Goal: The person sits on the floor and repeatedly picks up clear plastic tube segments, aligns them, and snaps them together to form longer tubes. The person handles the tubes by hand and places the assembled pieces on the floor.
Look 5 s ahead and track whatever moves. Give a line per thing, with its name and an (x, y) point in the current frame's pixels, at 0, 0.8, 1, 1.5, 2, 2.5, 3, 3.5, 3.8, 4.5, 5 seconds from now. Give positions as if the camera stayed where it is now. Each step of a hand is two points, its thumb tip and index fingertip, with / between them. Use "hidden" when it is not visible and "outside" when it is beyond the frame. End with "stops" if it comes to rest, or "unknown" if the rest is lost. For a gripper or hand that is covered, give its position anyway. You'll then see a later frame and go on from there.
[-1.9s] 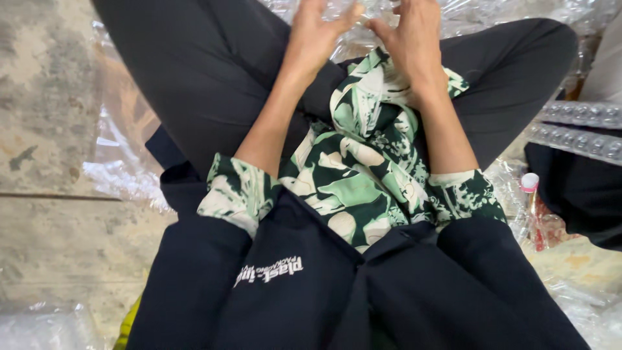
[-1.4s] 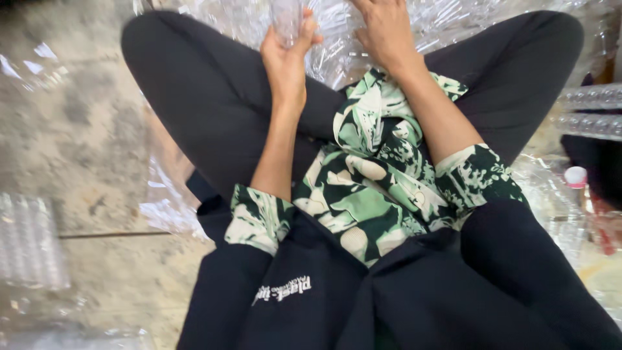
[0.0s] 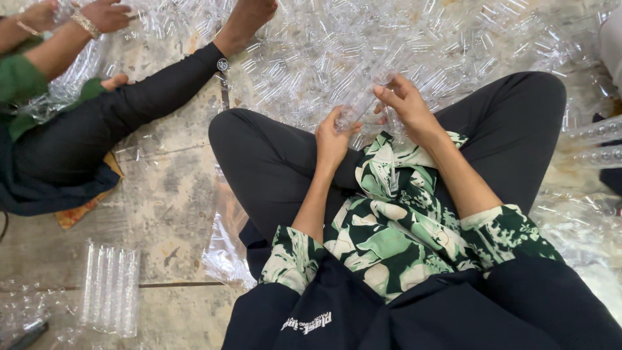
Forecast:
clear plastic tube: (362, 103) (375, 97) (373, 99) (372, 101) (385, 114) (408, 118) (468, 155) (567, 151) (558, 165) outside hidden
left hand: (355, 127)/(350, 108) (354, 121)/(358, 95) (347, 117)/(357, 96) (360, 131)/(357, 95) (367, 146)/(368, 109) (363, 162)/(367, 129) (357, 135)/(402, 131) (545, 189)/(564, 127) (535, 200)/(541, 138) (547, 211)/(579, 177) (367, 275)/(419, 269)
right hand: (380, 91)/(376, 81) (384, 88)/(379, 87) (379, 91)/(375, 90) (378, 95)/(377, 92) (499, 34)/(477, 17) (465, 48)/(452, 27) (487, 156)/(494, 128) (508, 172)/(539, 153) (486, 179)/(494, 178) (511, 140)/(519, 128) (374, 79)/(366, 65)

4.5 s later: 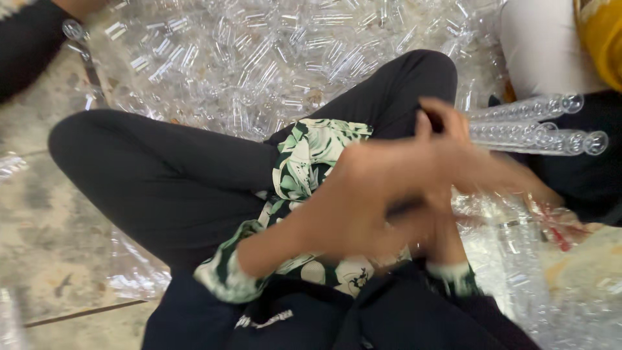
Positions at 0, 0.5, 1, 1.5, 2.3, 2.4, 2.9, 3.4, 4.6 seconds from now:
clear plastic tube: hidden hidden hidden hidden (282, 57) (283, 56) (286, 47) (276, 76) (289, 113)
left hand: (439, 223)/(466, 189) (268, 318)/(323, 299) (227, 300)/(280, 242) (159, 92)/(153, 36) (299, 86)/(272, 37) (299, 88)/(272, 38) (291, 83)/(275, 40) (289, 82)/(273, 38) (296, 125)/(300, 81)
right hand: (419, 119)/(426, 106) (282, 47)/(270, 30) (291, 57)/(281, 38) (290, 73)/(275, 52) (294, 35)/outside (294, 37)/outside (302, 30)/outside outside (438, 176)/(451, 166)

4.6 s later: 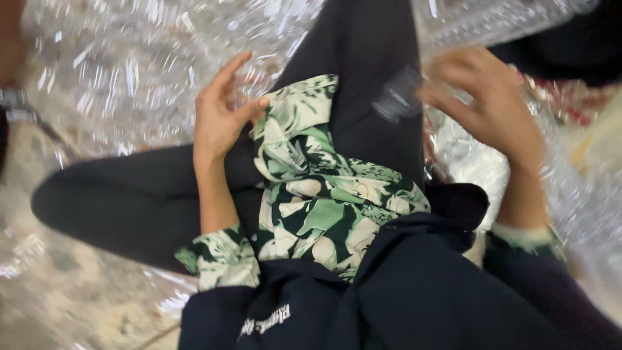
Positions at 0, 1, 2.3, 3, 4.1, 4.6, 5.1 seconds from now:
clear plastic tube: (251, 95) (268, 67) (255, 76) (293, 87) (260, 73) (263, 78) (265, 72)
left hand: (263, 105)/(248, 57) (263, 81)/(244, 58) (249, 75)/(251, 77) (289, 73)/(286, 82) (240, 58)/(247, 67) (239, 62)/(257, 63) (280, 77)/(254, 46)
right hand: (425, 101)/(436, 84) (270, 33)/(276, 28) outside (281, 19)/(273, 21) (303, 3)/outside (290, 38)/outside (279, 40)/(267, 32)

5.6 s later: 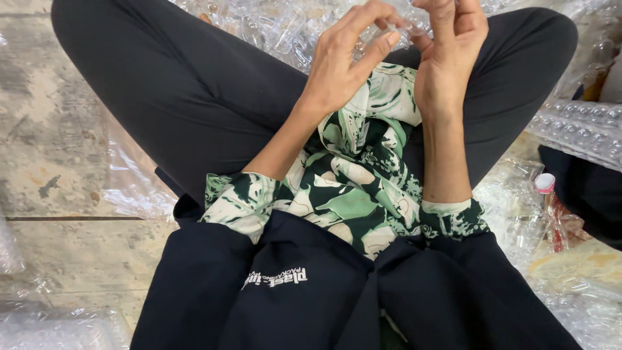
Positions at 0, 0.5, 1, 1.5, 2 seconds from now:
clear plastic tube: (400, 29) (403, 30) (391, 28) (393, 33) (374, 24)
left hand: (400, 36)/(392, 18) (391, 44)/(396, 29) (386, 36)/(383, 26) (386, 42)/(380, 35) (369, 10)/(355, 5)
right hand: outside (419, 2)/(419, 6) (398, 7)/(407, 2) (417, 6)/(416, 13) (427, 3)/(424, 4)

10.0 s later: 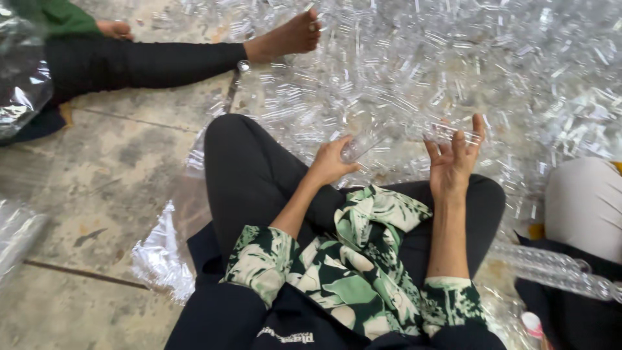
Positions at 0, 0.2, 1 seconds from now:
clear plastic tube: (371, 142) (391, 158) (393, 141)
short clear plastic tube segment: (451, 134) (441, 145) hidden
left hand: (359, 165)/(351, 136) (357, 179)/(362, 152) (372, 184)/(373, 151)
right hand: (454, 134)/(475, 115) (430, 145)/(453, 120) (417, 133)/(433, 103)

